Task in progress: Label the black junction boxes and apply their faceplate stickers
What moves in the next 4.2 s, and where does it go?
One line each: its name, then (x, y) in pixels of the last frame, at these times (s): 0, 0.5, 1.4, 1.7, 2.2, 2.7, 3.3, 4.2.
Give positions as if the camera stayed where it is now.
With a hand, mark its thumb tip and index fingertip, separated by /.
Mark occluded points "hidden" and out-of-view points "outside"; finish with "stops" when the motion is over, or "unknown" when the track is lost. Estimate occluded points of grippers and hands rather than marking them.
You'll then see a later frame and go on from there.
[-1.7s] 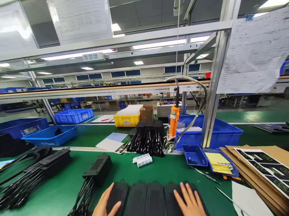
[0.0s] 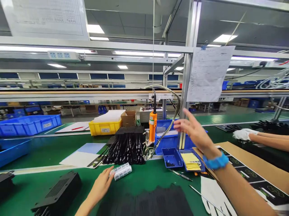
curled white sheet of small labels: (121, 172) (128, 176) (146, 180) (150, 177) (146, 185) (146, 186) (146, 187) (147, 189)
left hand: (114, 174)/(115, 168) (124, 186)/(127, 171) (145, 180)/(145, 179) unknown
right hand: (180, 125)/(182, 112) (172, 144)/(169, 137) (150, 186)/(151, 176) (150, 187)/(150, 178) (150, 184)/(153, 188) (153, 181)/(152, 181) (155, 185)/(153, 186) (151, 185)/(149, 179)

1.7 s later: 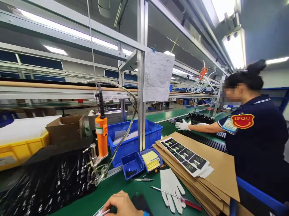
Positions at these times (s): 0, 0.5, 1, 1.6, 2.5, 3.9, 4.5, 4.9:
curled white sheet of small labels: (102, 212) outside outside outside outside (97, 214) stops
right hand: outside/(102, 213) outside outside outside outside outside outside outside

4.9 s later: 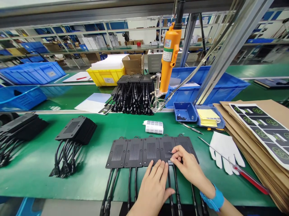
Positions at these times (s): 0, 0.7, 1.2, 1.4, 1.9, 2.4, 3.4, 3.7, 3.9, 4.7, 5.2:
curled white sheet of small labels: (154, 127) (154, 127) (154, 127) (154, 127) (154, 127) (154, 127) (154, 127) (154, 127) (154, 127) (153, 133) (152, 135)
small silver label: (170, 152) (171, 153) (170, 156) (193, 156) (190, 162) (190, 162) (188, 161) (189, 161) stops
left hand: (173, 193)/(169, 165) (177, 193)/(172, 165) (162, 174)/(168, 166) (162, 171)/(168, 164) (188, 181)/(185, 162) (195, 193)/(188, 163) (193, 192)/(189, 164) (163, 182)/(169, 161) (146, 140)/(150, 130) (149, 132)/(151, 128) (150, 129)/(152, 132)
right hand: (172, 158)/(172, 154) (173, 157)/(172, 154) (181, 168)/(171, 163) (193, 155)/(188, 155) (190, 156)/(195, 164) (190, 156)/(194, 163) (190, 158)/(192, 156) (192, 157)/(192, 156) (193, 158)/(191, 156) (155, 132)/(154, 129) (154, 128)/(155, 131)

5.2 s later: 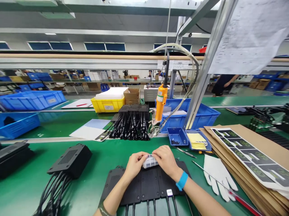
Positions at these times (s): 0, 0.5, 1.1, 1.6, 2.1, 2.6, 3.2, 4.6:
curled white sheet of small labels: (150, 161) (149, 159) (150, 161) (149, 155) (148, 156) (148, 156) (148, 156) (151, 157)
small silver label: hidden hidden hidden (151, 176) (152, 197) stops
left hand: (149, 155)/(150, 157) (148, 153)/(147, 158) (153, 164)/(151, 155) (140, 158)/(144, 147) outside/(149, 200) outside/(150, 199) outside/(152, 201) (148, 155)/(149, 153)
right hand: (153, 154)/(153, 156) (153, 153)/(151, 154) (151, 154)/(147, 151) (152, 170)/(152, 166) (153, 191)/(152, 184) (153, 190)/(153, 184) (156, 191)/(150, 184) (155, 154)/(154, 146)

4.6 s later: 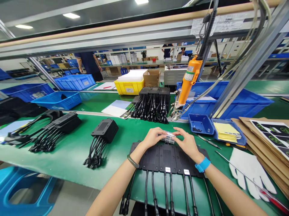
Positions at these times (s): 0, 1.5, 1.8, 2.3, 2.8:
curled white sheet of small labels: (169, 138) (162, 138) stops
small silver label: hidden (150, 154) (150, 154) (149, 149) (133, 162)
left hand: (166, 136)/(167, 135) (150, 195)/(147, 169) (151, 196)/(149, 171) (157, 194)/(152, 168) (129, 178)/(126, 163)
right hand: (174, 136)/(173, 129) (152, 164)/(151, 155) (152, 164)/(151, 155) (151, 153)/(151, 151) (134, 159)/(136, 163)

